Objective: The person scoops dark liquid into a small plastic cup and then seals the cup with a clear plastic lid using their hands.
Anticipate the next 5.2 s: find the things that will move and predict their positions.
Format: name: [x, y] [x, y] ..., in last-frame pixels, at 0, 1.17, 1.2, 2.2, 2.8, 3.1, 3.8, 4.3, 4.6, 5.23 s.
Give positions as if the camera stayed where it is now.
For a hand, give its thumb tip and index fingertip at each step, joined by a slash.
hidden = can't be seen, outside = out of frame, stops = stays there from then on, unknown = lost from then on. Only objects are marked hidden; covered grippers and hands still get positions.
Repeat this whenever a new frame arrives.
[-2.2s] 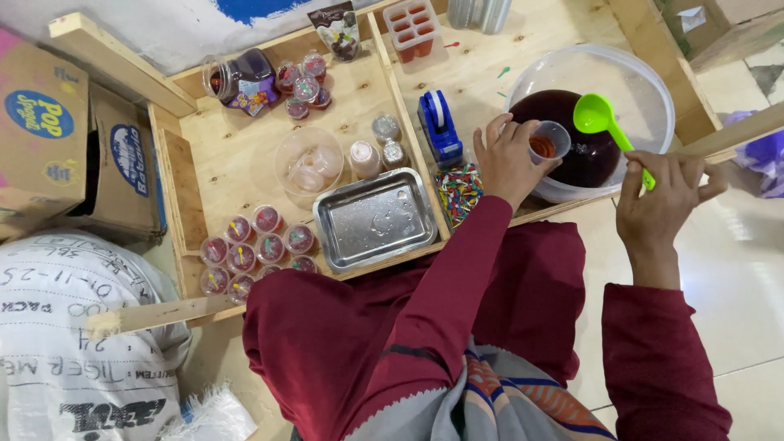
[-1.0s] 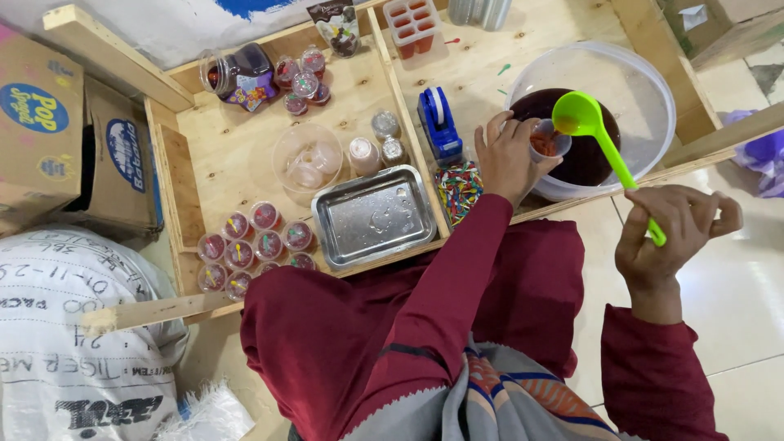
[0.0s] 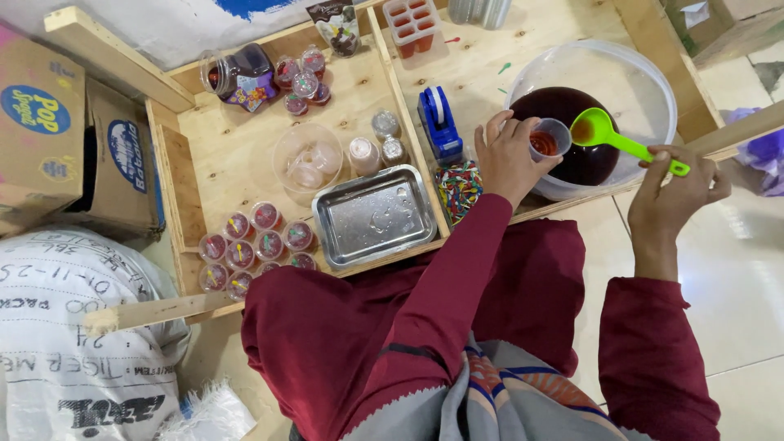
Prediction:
green plastic ladle: [617, 141] [617, 134] [622, 130] [637, 132] [606, 142] [616, 126] [635, 130] [608, 144] [608, 128] [631, 130]
right hand: [668, 157]/[649, 149] [647, 195]/[629, 191] [656, 187]/[634, 184] [708, 163]/[692, 154] [635, 209]/[623, 201] [645, 153]/[634, 153] [699, 153]/[680, 143] [653, 206]/[631, 203] [638, 150]/[630, 150] [687, 150]/[669, 142]

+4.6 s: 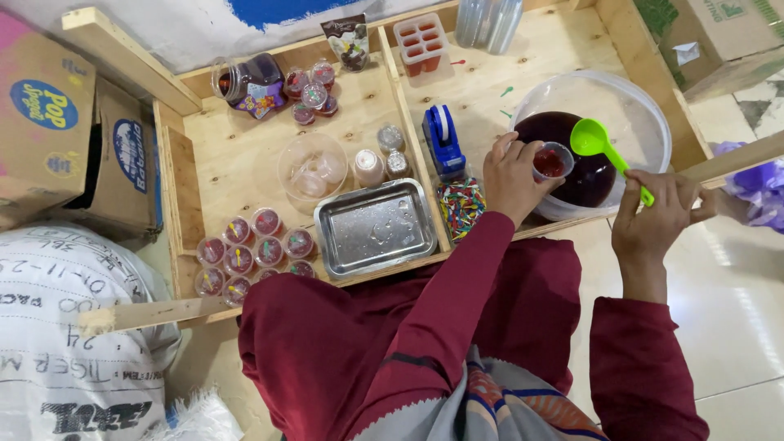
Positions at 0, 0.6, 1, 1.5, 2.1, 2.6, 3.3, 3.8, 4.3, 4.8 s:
green plastic ladle: [609, 152] [630, 155] [645, 156] [623, 166] [603, 178] [607, 167] [628, 164] [613, 169] [604, 169] [638, 165]
right hand: [637, 174]/[629, 174] [682, 177]/[665, 169] [719, 205]/[695, 191] [680, 230]/[652, 220] [619, 255]/[611, 239] [632, 180]/[625, 181] [690, 226]/[663, 216] [632, 242]/[620, 233] [626, 181]/[618, 185] [706, 203]/[684, 192]

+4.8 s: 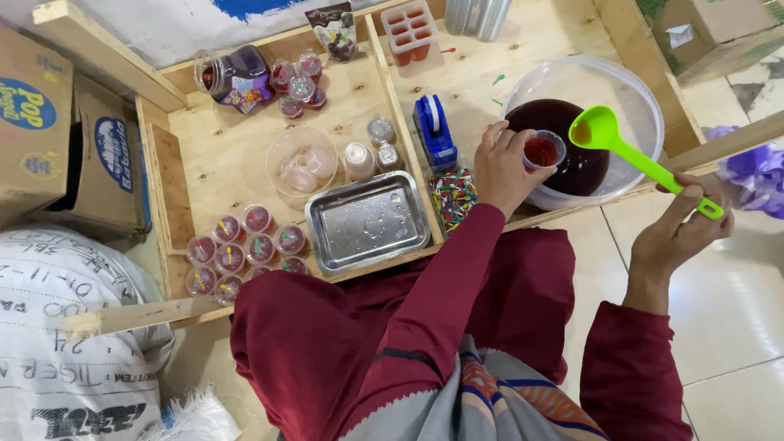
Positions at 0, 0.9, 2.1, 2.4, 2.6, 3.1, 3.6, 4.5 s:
green plastic ladle: [630, 152] [601, 163] [422, 224] [418, 224] [416, 226] [413, 223] [391, 200] [391, 200]
small clear plastic cup: [544, 151] [548, 146] [375, 217] [379, 224] stops
left hand: [553, 166]/[532, 133] [561, 165]/[537, 129] [379, 230]/[356, 212] [381, 239]/[359, 220] [383, 239]/[361, 218] [384, 243]/[358, 212] [315, 208]/[297, 194] [296, 201]/[279, 191]
right hand: [698, 189]/[676, 179] [628, 238]/[618, 223] [444, 251]/[438, 243] [430, 258]/[426, 240] [424, 265]/[422, 246] [421, 265]/[424, 246] [338, 206]/[333, 187] [324, 157]/[317, 144]

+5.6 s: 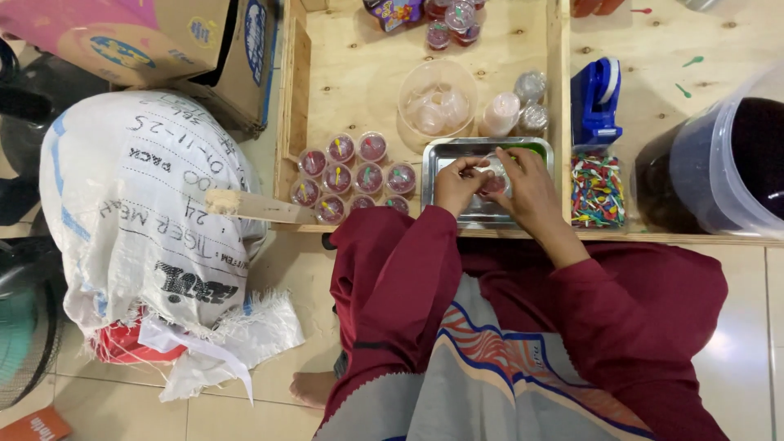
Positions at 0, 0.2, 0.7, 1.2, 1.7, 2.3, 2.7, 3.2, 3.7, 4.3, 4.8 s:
left hand: [492, 175]/[488, 163] [497, 181]/[492, 171] [473, 174]/[470, 166] [486, 185]/[480, 175] [484, 187]/[480, 177] [484, 179]/[486, 169] [493, 198]/[485, 165] [486, 184]/[485, 169] [494, 179]/[500, 171] [484, 205]/[486, 170] [483, 183]/[486, 175]
right hand: [491, 195]/[497, 151] [496, 198]/[502, 156] [502, 204]/[510, 166] [493, 199]/[497, 163] [497, 202]/[498, 167] [492, 200]/[506, 167] [510, 200]/[498, 168] [505, 200]/[498, 171] [503, 197]/[508, 178] [509, 204]/[499, 170] [500, 186]/[502, 176]

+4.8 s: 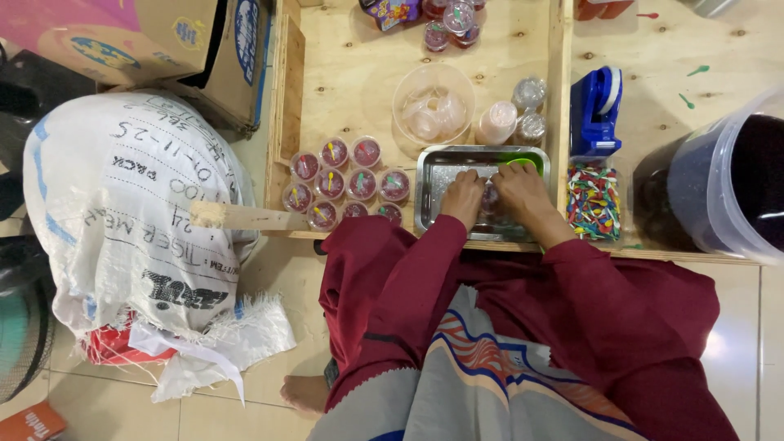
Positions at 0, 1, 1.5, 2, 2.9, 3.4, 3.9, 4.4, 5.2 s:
left hand: [480, 191]/[483, 183] [486, 211]/[485, 176] [484, 206]/[482, 185] [490, 212]/[489, 180] [493, 196]/[489, 181] [494, 195]/[488, 179] [497, 192]/[490, 166] [586, 211]/[601, 189] [594, 201]/[591, 186]
right hand: [497, 194]/[499, 184] [506, 214]/[498, 176] [500, 210]/[493, 180] [504, 211]/[498, 178] [499, 218]/[500, 201] [505, 211]/[500, 201] [553, 207]/[552, 193] [601, 198]/[599, 194] [591, 201]/[596, 192]

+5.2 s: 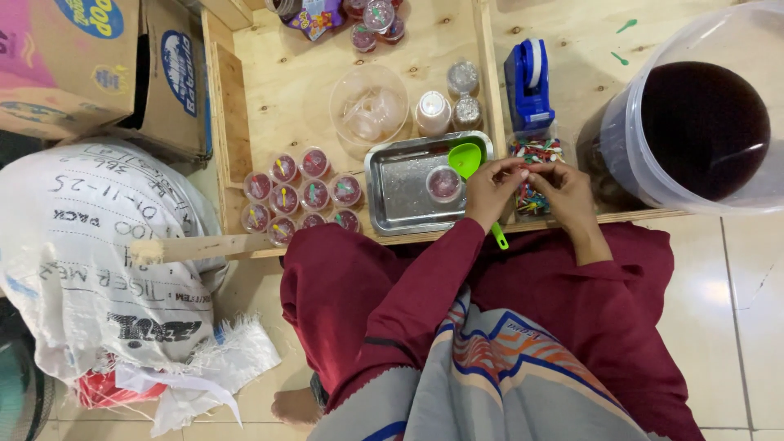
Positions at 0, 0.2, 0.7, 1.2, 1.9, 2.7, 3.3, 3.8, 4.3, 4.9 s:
tiny white plastic spoon: [524, 173] [506, 182] [443, 170] [429, 180] [434, 175] [432, 179] hidden hidden hidden hidden
left hand: [529, 174]/[524, 160] [505, 182]/[503, 177] [430, 182]/[424, 172] [445, 189]/[429, 176] [448, 190]/[431, 175] [446, 191]/[430, 173] [433, 173]/[427, 162] [517, 166]/[519, 134] [515, 145]/[528, 123] [515, 138]/[535, 115]
right hand: [528, 175]/[531, 165] [510, 187]/[514, 177] [448, 172]/[449, 157] [443, 179]/[436, 171] [446, 172]/[444, 167] [447, 179]/[439, 180] [471, 168]/[465, 159] [541, 118]/[552, 107] [542, 107]/[547, 111] [544, 127]/[540, 134]

